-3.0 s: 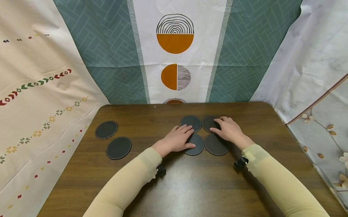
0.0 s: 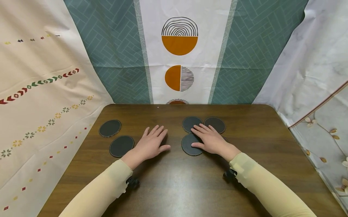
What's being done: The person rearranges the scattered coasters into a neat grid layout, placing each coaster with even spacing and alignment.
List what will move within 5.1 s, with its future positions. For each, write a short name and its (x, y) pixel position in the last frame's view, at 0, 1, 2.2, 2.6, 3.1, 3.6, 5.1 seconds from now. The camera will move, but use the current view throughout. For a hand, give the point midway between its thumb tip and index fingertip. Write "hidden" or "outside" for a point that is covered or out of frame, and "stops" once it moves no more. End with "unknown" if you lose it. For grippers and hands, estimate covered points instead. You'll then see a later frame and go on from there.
round black coaster: (122, 146) (122, 146) (122, 146) (122, 146) (122, 146) (122, 146) (140, 142)
left hand: (167, 139) (139, 142) (122, 146) (122, 147) (122, 147) (122, 146) (139, 142)

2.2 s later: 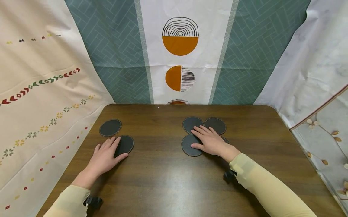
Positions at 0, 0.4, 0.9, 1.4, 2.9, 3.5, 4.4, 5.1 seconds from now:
round black coaster: (122, 146) (122, 146) (122, 146) (123, 146) (140, 142) (153, 142) (168, 143) (170, 144)
left hand: (122, 146) (122, 147) (122, 147) (122, 146) (139, 142) (152, 142) (168, 144) (170, 145)

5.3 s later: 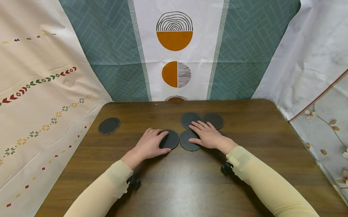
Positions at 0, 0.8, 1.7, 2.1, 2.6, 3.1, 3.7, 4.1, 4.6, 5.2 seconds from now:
left hand: (167, 141) (168, 142) (168, 140) (159, 134) (143, 130) (130, 127) (115, 124) (110, 125) (108, 126) (108, 127)

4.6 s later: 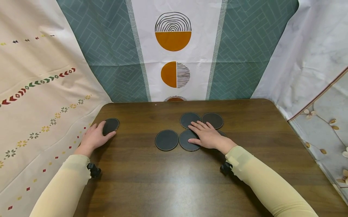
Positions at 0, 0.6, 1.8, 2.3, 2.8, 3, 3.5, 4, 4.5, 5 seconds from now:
round black coaster: (109, 127) (109, 127) (109, 126) (109, 126) (109, 126) (110, 126) (110, 127) (110, 127) (116, 125) (126, 122)
left hand: (108, 127) (108, 128) (106, 127) (106, 127) (106, 127) (106, 126) (107, 126) (107, 125) (113, 124) (123, 122)

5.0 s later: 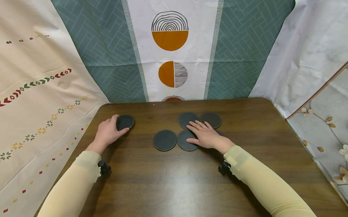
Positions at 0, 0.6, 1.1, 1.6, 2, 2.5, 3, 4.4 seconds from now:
round black coaster: (124, 123) (139, 121) (151, 120) (159, 120) (164, 120) (167, 121) (168, 121) hidden
left hand: (121, 122) (135, 121) (148, 120) (157, 121) (161, 121) (165, 121) (167, 123) unknown

